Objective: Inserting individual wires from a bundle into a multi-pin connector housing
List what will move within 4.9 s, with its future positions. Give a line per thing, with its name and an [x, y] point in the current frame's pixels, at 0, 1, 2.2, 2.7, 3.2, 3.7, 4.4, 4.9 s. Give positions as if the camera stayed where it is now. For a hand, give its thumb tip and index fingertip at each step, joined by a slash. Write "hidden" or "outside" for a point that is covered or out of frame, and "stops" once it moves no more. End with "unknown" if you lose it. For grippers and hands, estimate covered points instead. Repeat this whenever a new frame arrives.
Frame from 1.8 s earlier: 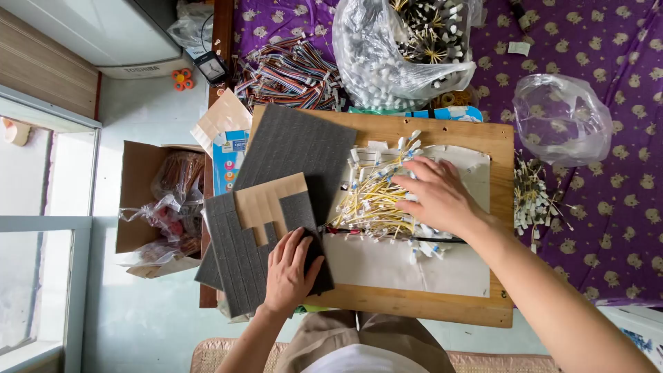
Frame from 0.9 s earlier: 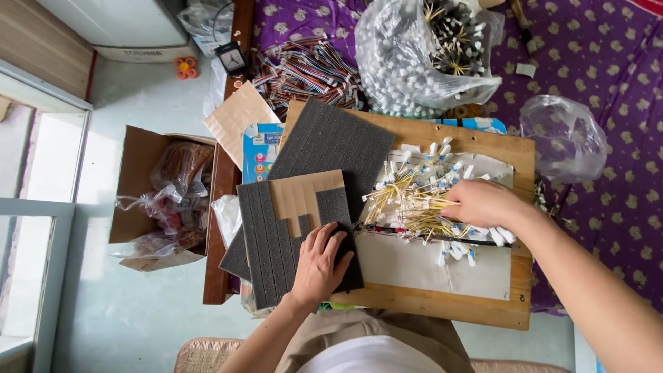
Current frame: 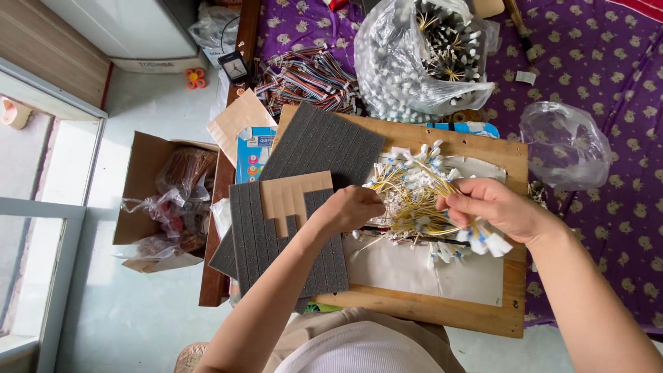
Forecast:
bundle of yellow wires with white connectors: [463, 207] [415, 226] [414, 241] [404, 229] [401, 230] [401, 226] [404, 226] [419, 227]
yellow wire with white connectors: hidden hidden [382, 230] [366, 245] [364, 244] [371, 237] [374, 230] [384, 235]
small gray foam pad: hidden hidden hidden hidden hidden [360, 236] [366, 234] [375, 241]
left hand: [382, 208]/[377, 218] [393, 186]/[394, 188] [365, 233]/[368, 233] [314, 211]/[313, 203] [311, 214]/[301, 197] [355, 244]/[353, 244] [369, 226]/[362, 232] [368, 236]/[379, 230]
right hand: [448, 202]/[440, 213] [383, 224]/[396, 245] [389, 229]/[375, 226] [379, 223]/[378, 225] [378, 233]/[373, 228] [380, 233]/[373, 226] [383, 235]/[374, 227] [390, 239]/[388, 238]

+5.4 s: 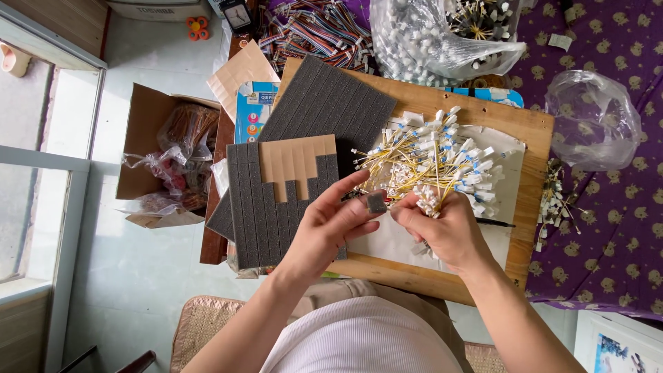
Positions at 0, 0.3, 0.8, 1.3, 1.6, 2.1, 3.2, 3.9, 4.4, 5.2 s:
bundle of yellow wires with white connectors: [431, 208] [426, 213] [426, 216] [426, 229] [418, 228] [421, 205] [416, 212] [419, 210] [427, 216] [435, 212]
yellow wire with white connectors: [391, 209] [390, 215] [399, 235] [397, 250] stops
yellow wire with white connectors: hidden hidden hidden hidden [383, 199] [375, 212] [385, 209] [382, 202] [381, 212] [380, 209]
small gray foam pad: [375, 203] [378, 216] [383, 223] [388, 229] stops
small gray foam pad: hidden hidden hidden hidden hidden hidden [374, 206] [372, 206] [377, 219] [378, 211]
left hand: [362, 202]/[366, 172] [382, 228]/[380, 181] [376, 227]/[379, 219] [379, 204]/[379, 191] [372, 195]/[373, 188] [337, 174]/[342, 190] [369, 212]/[366, 211] [372, 199]/[371, 212] [374, 218]/[383, 205] [382, 224]/[377, 222]
right hand: [393, 213]/[396, 220] [392, 214]/[397, 220] [393, 209]/[386, 220] [391, 235]/[395, 254] [383, 238]/[384, 253] [404, 209]/[406, 194] [400, 215]/[400, 214] [394, 205]/[394, 207] [396, 211]/[400, 208] [405, 208]/[410, 203]

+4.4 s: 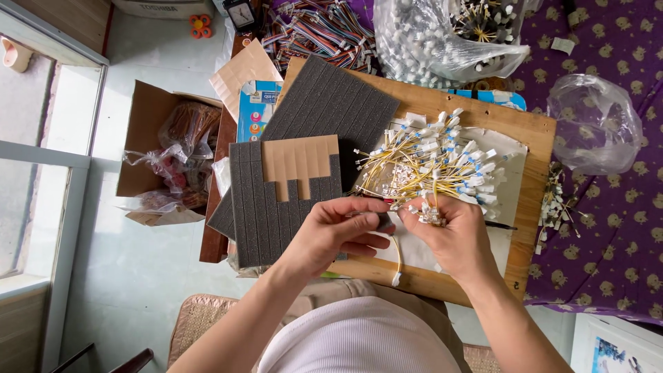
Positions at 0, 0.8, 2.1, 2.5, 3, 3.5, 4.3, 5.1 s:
bundle of yellow wires with white connectors: [431, 218] [440, 213] [480, 230] [426, 245] [415, 202] [415, 204] [415, 202] [419, 200]
yellow wire with white connectors: [385, 212] [385, 210] [396, 208] [392, 257] stops
yellow wire with white connectors: hidden hidden hidden hidden [378, 213] [374, 204] [384, 210] [386, 201]
small gray foam pad: [382, 220] [384, 212] hidden hidden [375, 249] stops
small gray foam pad: hidden hidden hidden hidden hidden [337, 164] [372, 206] [380, 206]
left hand: [378, 218]/[387, 205] [387, 225]/[381, 223] [379, 233]/[381, 227] [392, 211]/[393, 206] [359, 188]/[360, 197] [342, 184]/[326, 169] [372, 216]/[369, 211] [376, 206]/[378, 225]
right hand: [401, 212]/[405, 210] [410, 209]/[415, 205] [447, 218]/[439, 207] [390, 251]/[390, 256] [382, 202]/[387, 195] [389, 204]/[392, 195] [386, 202]/[391, 202] [398, 204]/[402, 204]

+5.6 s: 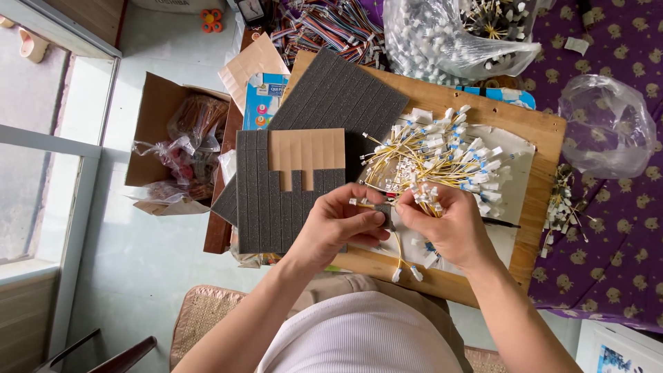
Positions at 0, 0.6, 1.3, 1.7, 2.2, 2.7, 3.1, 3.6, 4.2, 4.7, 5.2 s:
bundle of yellow wires with white connectors: [431, 206] [427, 213] [450, 211] [435, 225] [407, 197] [407, 192] [405, 196] [405, 196] [413, 193] [411, 196] [428, 201]
yellow wire with white connectors: [381, 205] [389, 214] [391, 208] [388, 219] [386, 235] stops
yellow wire with white connectors: hidden hidden hidden hidden [368, 209] [371, 208] [372, 206] [369, 210] [382, 205] stops
small gray foam pad: [382, 213] [385, 217] hidden hidden [368, 238] stops
small gray foam pad: hidden hidden hidden hidden hidden hidden [261, 139] [228, 141] [376, 208] [376, 201] [377, 193]
left hand: [383, 219]/[383, 201] [382, 225]/[379, 178] [365, 223]/[367, 187] [372, 229]/[372, 224] [347, 185]/[348, 191] [353, 183]/[351, 196] [266, 146]/[255, 138] [231, 143]/[232, 127] [374, 206]/[351, 178] [379, 193]/[343, 171] [334, 172]/[379, 194]
right hand: [398, 211]/[402, 210] [396, 214]/[399, 217] [429, 187]/[413, 181] [406, 212]/[384, 221] [375, 195]/[375, 195] [385, 201]/[397, 202] [384, 200]/[387, 192] [386, 201]/[388, 197] [387, 198]/[384, 194] [390, 205]/[386, 194] [393, 215]/[393, 212]

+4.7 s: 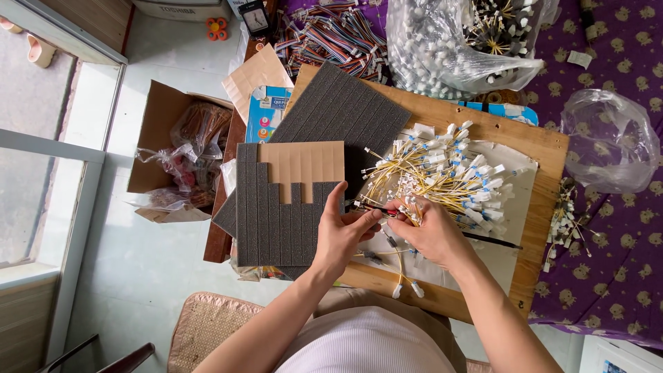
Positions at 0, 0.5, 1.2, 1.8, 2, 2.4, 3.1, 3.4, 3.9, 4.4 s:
bundle of yellow wires with white connectors: [412, 214] [429, 223] [430, 229] [438, 236] [442, 236] [422, 231] [404, 214] stops
yellow wire with white connectors: [381, 220] [382, 228] [385, 232] [387, 229] [383, 225] [385, 232] [390, 249] stops
yellow wire with white connectors: hidden hidden hidden hidden hidden [403, 222] [370, 222] stops
small gray foam pad: [377, 218] [378, 212] [381, 227] hidden hidden hidden [368, 245] stops
left hand: [381, 212]/[345, 187] [336, 192]/[380, 213] [355, 217]/[372, 197] [370, 238]/[362, 230] [363, 244]/[360, 235] [403, 216]/[403, 210] [264, 160]/[254, 153] [263, 155]/[245, 154] [256, 149]/[234, 151] [235, 161]/[222, 143]
right hand: [392, 223]/[387, 212] [394, 236]/[394, 232] [394, 240]/[393, 241] [411, 214]/[395, 214] [419, 211]/[407, 211] [404, 233]/[390, 230] [388, 215]/[398, 209] stops

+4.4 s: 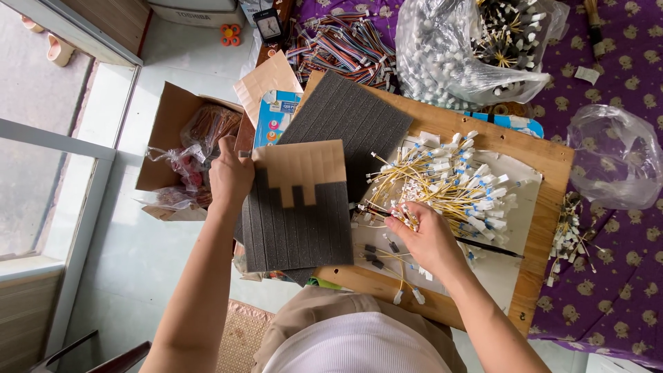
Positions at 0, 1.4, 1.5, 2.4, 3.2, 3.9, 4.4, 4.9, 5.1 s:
bundle of yellow wires with white connectors: [407, 220] [417, 218] [416, 218] [435, 224] [436, 223] [427, 230] [439, 231] [422, 222] [408, 214]
yellow wire with white connectors: [373, 226] [381, 223] [381, 223] [390, 223] [384, 222] [380, 228] [383, 248] [377, 253] [377, 253]
small gray foam pad: [245, 154] [375, 225] [377, 224] [387, 228] [387, 219] [381, 229] [372, 236] [365, 242] [365, 242]
left hand: [242, 161]/[231, 144] [378, 222]/[354, 199] [382, 219]/[355, 197] [387, 234]/[391, 224] [382, 239]/[368, 168] [384, 236]/[383, 188] [368, 237]/[365, 224] [355, 199]/[353, 201] [348, 199]/[347, 204]
right hand: [393, 219]/[397, 214] [391, 219]/[389, 216] [391, 221]/[390, 217] [402, 227]/[404, 227] [396, 227]/[399, 232] [397, 226]/[395, 235] [407, 222]/[393, 216] [396, 217]/[386, 222] [375, 209]/[375, 206]

